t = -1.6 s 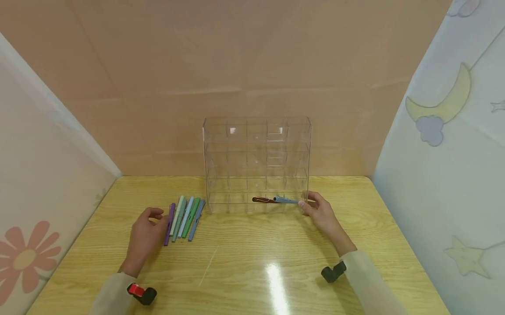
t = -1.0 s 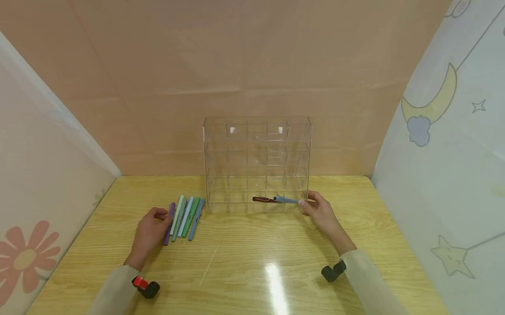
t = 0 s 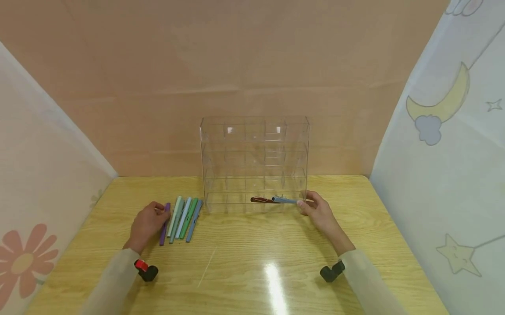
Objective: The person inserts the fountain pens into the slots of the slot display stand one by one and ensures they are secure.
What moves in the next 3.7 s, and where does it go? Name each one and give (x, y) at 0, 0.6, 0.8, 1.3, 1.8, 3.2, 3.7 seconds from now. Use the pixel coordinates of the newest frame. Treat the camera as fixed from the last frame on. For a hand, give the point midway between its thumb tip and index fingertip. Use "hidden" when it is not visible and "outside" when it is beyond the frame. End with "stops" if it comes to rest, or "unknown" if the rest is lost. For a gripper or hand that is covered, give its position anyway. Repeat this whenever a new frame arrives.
purple fountain pen: (165, 224) (164, 224) (163, 224) (158, 221) (159, 211) (179, 207) (191, 201)
left hand: (166, 214) (166, 214) (165, 215) (160, 211) (158, 200) (178, 196) (188, 194)

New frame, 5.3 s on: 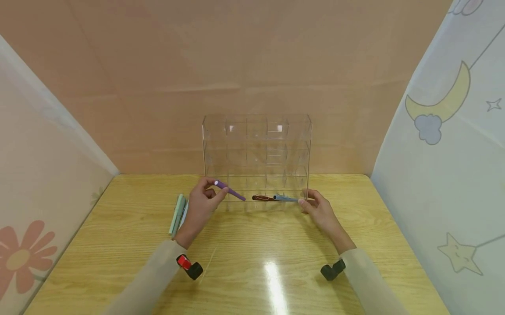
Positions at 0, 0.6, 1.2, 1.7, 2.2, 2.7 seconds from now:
purple fountain pen: (230, 191) (239, 194) (244, 198) stops
left hand: (227, 188) (238, 192) (243, 198) (243, 198) (240, 199) (232, 200)

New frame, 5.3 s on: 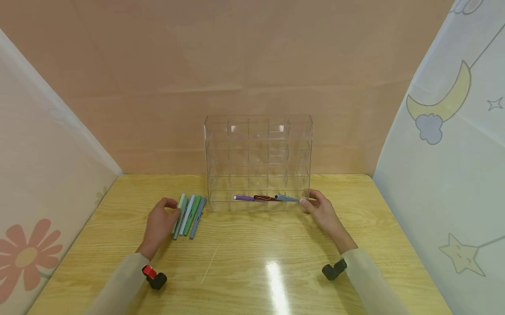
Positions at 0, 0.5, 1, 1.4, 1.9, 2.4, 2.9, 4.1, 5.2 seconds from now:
pale mint fountain pen: (178, 212) (178, 212) (178, 212) (177, 214) (176, 213) (170, 213) (165, 210) (161, 202) (188, 195)
left hand: (178, 209) (180, 207) (182, 204) (181, 203) (181, 202) (175, 203) (171, 201) (163, 192) (188, 187)

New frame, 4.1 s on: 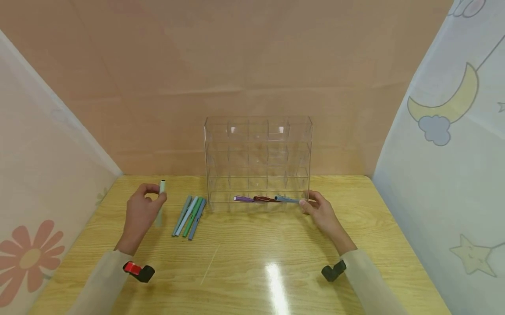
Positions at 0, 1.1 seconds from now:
pale mint fountain pen: (160, 203) (188, 197)
left hand: (163, 193) (188, 188)

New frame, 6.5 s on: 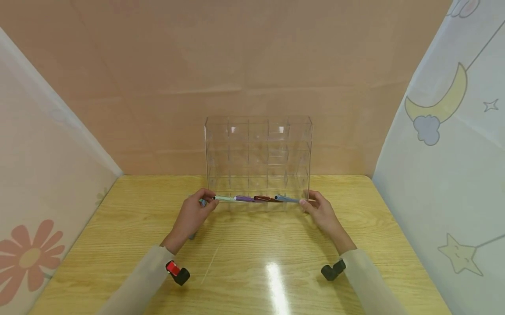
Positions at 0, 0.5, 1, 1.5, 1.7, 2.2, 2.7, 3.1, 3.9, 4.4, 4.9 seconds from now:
gray-green fountain pen: (184, 214) (184, 214) (184, 214) (184, 214) (184, 214) (182, 214) (178, 213) (172, 213) (171, 211) (173, 204) (176, 198)
left hand: (219, 200) (202, 206) (184, 208) (183, 207) (184, 208) (184, 210) (182, 211) (175, 210) (172, 203) (170, 200) (173, 198)

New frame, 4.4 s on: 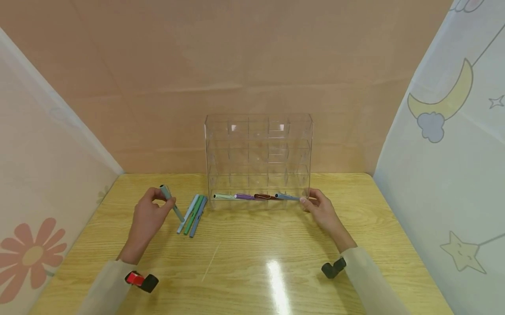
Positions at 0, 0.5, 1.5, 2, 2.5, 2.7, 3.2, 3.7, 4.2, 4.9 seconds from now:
gray-green fountain pen: (173, 203) (176, 197) (191, 193) (197, 193) (200, 195) (203, 195) (207, 197) stops
left hand: (171, 199) (173, 196) (191, 192) (198, 193) (202, 195) (204, 197) (203, 198) (200, 199) (202, 197) (190, 198)

